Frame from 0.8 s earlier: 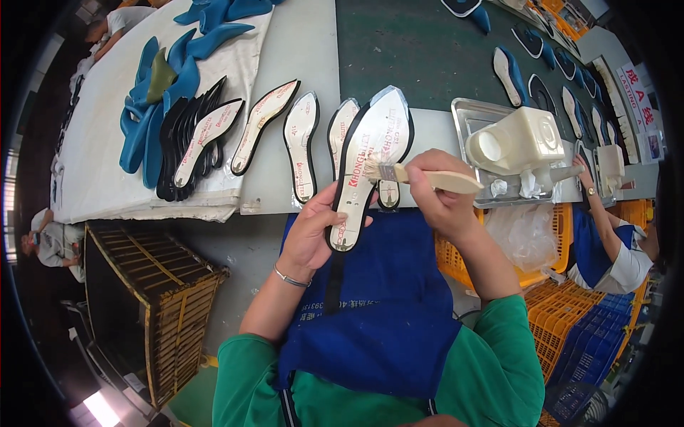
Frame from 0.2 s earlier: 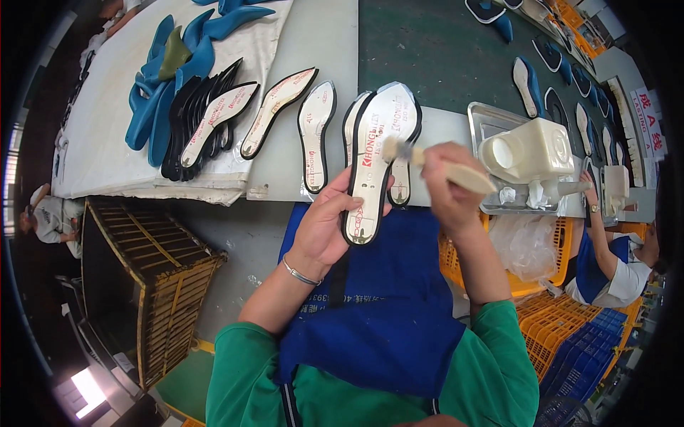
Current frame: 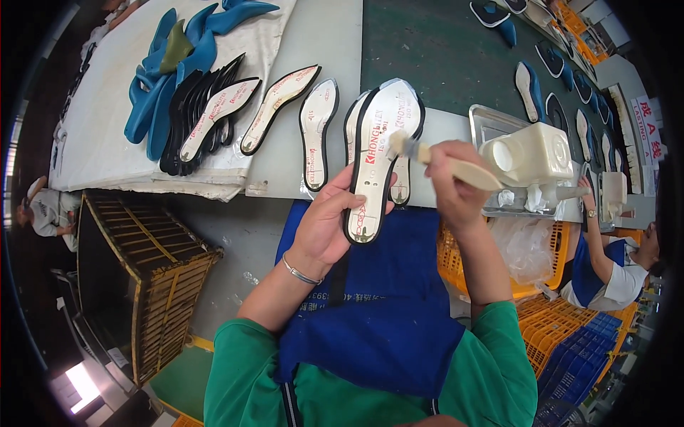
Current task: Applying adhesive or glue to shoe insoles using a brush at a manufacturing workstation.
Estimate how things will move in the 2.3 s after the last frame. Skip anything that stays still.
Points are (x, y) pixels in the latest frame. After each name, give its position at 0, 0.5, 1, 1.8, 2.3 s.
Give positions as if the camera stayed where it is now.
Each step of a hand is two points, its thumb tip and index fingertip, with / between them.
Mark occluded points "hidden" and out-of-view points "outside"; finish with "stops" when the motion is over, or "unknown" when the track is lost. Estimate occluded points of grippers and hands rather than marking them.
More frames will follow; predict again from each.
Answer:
white insole with black edge: (377, 158) (378, 157) (385, 160) (354, 99) (399, 78)
glue brush with wooden handle: (446, 161) (424, 165) (438, 101) (416, 142) (439, 128)
left hand: (364, 200)/(378, 159) (366, 202)/(374, 162) (368, 207)/(375, 168) (351, 148)/(352, 107) (274, 65)/(256, 49)
right hand: (431, 155)/(433, 154) (401, 162)/(408, 157) (416, 93)/(422, 100) (400, 146)/(391, 136) (408, 136)/(406, 130)

